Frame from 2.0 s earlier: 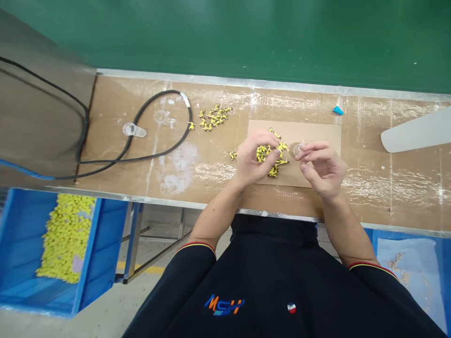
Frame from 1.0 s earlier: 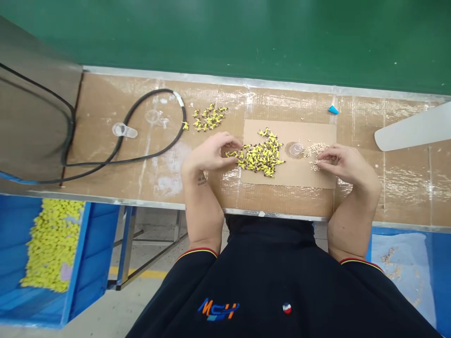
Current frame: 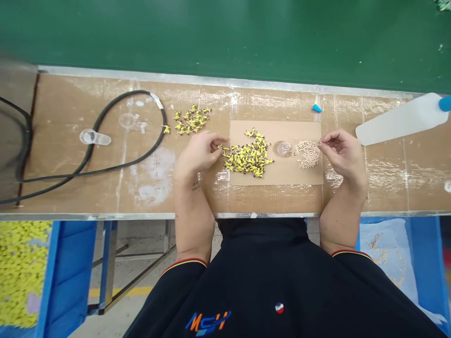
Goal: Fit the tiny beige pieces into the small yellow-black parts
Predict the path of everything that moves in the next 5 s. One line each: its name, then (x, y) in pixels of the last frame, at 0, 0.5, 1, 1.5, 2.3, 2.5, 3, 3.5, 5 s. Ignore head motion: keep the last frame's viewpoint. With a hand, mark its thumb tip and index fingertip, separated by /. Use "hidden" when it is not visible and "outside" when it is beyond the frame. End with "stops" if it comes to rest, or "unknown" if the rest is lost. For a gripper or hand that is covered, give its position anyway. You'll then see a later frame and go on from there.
small yellow-black part: (221, 147) (228, 144) (269, 163) (265, 162) (260, 160) (262, 162) (261, 163) (261, 163) (254, 147)
tiny beige piece: (318, 144) (315, 142) (289, 159) (286, 157) (283, 166) (282, 165) (283, 165) (283, 164) (286, 149)
left hand: (220, 152)/(228, 144) (241, 143)/(243, 141) (282, 168)/(284, 165) (269, 150)/(274, 155) (281, 165)/(278, 162) (285, 168)/(279, 167) (284, 168)/(282, 170) (284, 165)/(278, 162) (266, 147)/(265, 145)
right hand: (319, 146)/(321, 144) (315, 144)/(317, 141) (292, 164)/(299, 162) (287, 162)/(286, 159) (281, 171)/(283, 166) (282, 168)/(281, 164) (281, 169)/(283, 165) (284, 163)/(285, 167) (292, 152)/(290, 154)

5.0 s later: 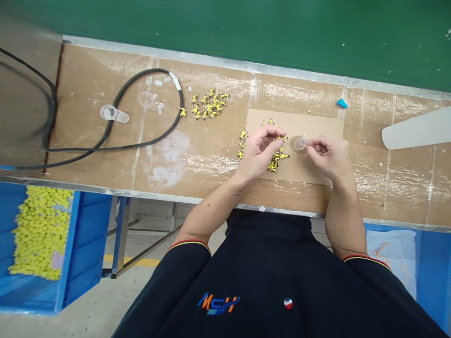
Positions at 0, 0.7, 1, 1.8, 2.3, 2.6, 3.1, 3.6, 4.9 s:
small yellow-black part: (285, 138) (294, 150) (295, 155) stops
tiny beige piece: (303, 145) (311, 154) (307, 158) (304, 157) (302, 158) (301, 156) stops
left hand: (286, 140)/(284, 139) (298, 154)/(292, 150) (300, 161)/(291, 157) (302, 161)/(296, 150) (303, 162)/(294, 158) stops
right hand: (309, 149)/(306, 151) (310, 153)/(312, 157) (305, 159)/(306, 162) (303, 161)/(306, 162) (300, 160)/(303, 161) (300, 159)/(301, 161) (298, 159)/(299, 162) stops

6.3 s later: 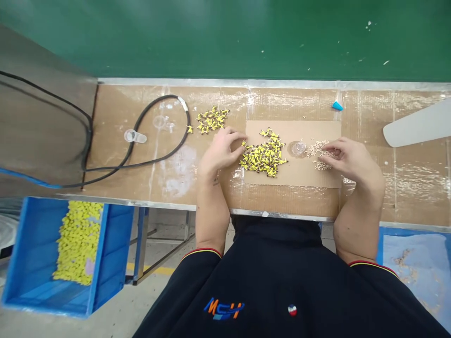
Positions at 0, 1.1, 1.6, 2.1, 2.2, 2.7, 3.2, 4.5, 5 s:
small yellow-black part: (244, 144) (244, 133) hidden hidden hidden (273, 170) (268, 168) (263, 154) (281, 148)
tiny beige piece: hidden hidden (322, 146) (298, 164) (297, 164) (292, 163) (304, 154) (306, 147) (312, 151)
left hand: (242, 148)/(246, 142) (243, 135)/(250, 134) (249, 132)/(258, 132) (299, 166)/(298, 167) (298, 165)/(298, 167) (293, 165)/(290, 167) (282, 163)/(294, 150) (274, 145)/(279, 128) (286, 151)/(284, 145)
right hand: (321, 157)/(321, 153) (322, 157)/(319, 161) (324, 149)/(322, 150) (296, 167)/(303, 161) (295, 168)/(301, 162) (290, 166)/(294, 165) (305, 155)/(304, 158) (310, 150)/(309, 151) (311, 150)/(313, 152)

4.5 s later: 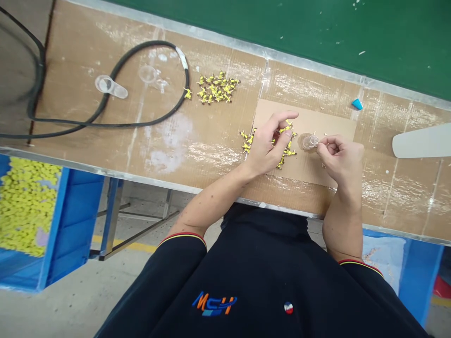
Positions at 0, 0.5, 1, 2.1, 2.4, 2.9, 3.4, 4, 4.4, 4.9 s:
small yellow-black part: (275, 141) (297, 138) (307, 150) (304, 148) (306, 150) (308, 156) (307, 157) (307, 156) (306, 159) (303, 156)
tiny beige piece: (316, 143) (327, 148) (318, 156) (316, 158) (312, 154) (309, 157) (309, 157) (309, 155) hidden hidden
left hand: (292, 133)/(299, 115) (304, 142)/(300, 136) (312, 158)/(304, 149) (307, 154)/(291, 151) (308, 159)/(307, 135) (310, 161)/(307, 152) (311, 162)/(306, 153) (312, 162)/(310, 156) (308, 162)/(313, 161) (306, 159)/(310, 157)
right hand: (319, 147)/(317, 148) (327, 147)/(328, 149) (318, 156)/(318, 159) (316, 160)/(318, 163) (311, 156)/(312, 161) (307, 160)/(309, 164) (307, 160)/(308, 163) (306, 159)/(309, 165) (304, 160)/(306, 162) (301, 157)/(304, 160)

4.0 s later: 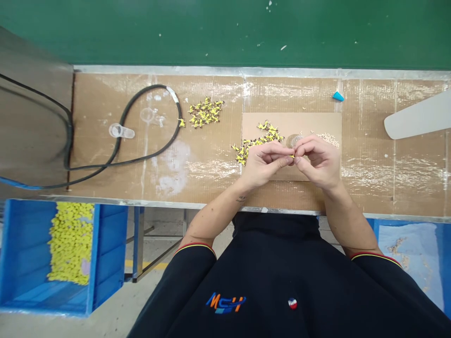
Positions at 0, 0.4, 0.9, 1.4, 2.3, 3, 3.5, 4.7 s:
small yellow-black part: (292, 157) (293, 159) (290, 157) (291, 159) (282, 149) hidden hidden hidden
small yellow-black part: (235, 147) (235, 147) (235, 147) (235, 147) (235, 147) (235, 147) (237, 144) (237, 129)
left hand: (296, 162)/(295, 156) (294, 162)/(298, 160) (293, 159)/(296, 157) (293, 160)/(293, 151) (283, 148)/(279, 145) (230, 144)/(238, 141) (232, 148)/(233, 148) (235, 128)/(233, 131)
right hand: (293, 160)/(296, 164) (292, 160)/(294, 162) (289, 158)/(292, 160) (293, 156)/(294, 161) (314, 140)/(311, 139) (320, 146)/(319, 146) (321, 144)/(321, 148) (367, 135)/(372, 130)

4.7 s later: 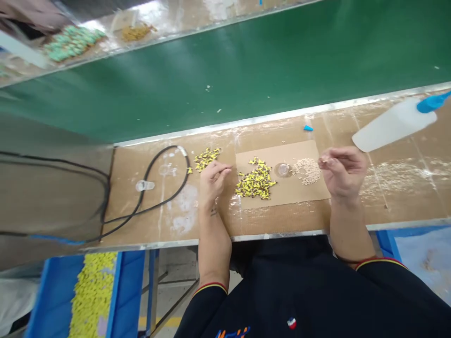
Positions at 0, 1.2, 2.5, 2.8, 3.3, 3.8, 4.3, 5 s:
small yellow-black part: (232, 168) (196, 202) hidden hidden hidden hidden (266, 196) (267, 195)
tiny beige piece: (322, 161) (300, 164) (277, 189) (276, 192) (279, 194) (279, 194) (279, 192) (281, 191)
left hand: (230, 167)/(231, 168) (217, 187)/(227, 180) (278, 191)/(278, 192) (277, 193)/(277, 195) (279, 196)/(279, 196) (279, 197)/(279, 197) (278, 195)/(278, 196) (279, 197)/(277, 189)
right hand: (327, 160)/(330, 155) (299, 164)/(311, 156) (279, 191)/(289, 185) (277, 195)/(285, 185) (279, 194)/(277, 194) (278, 196)/(278, 196) (277, 195)/(276, 194) (280, 193)/(280, 194)

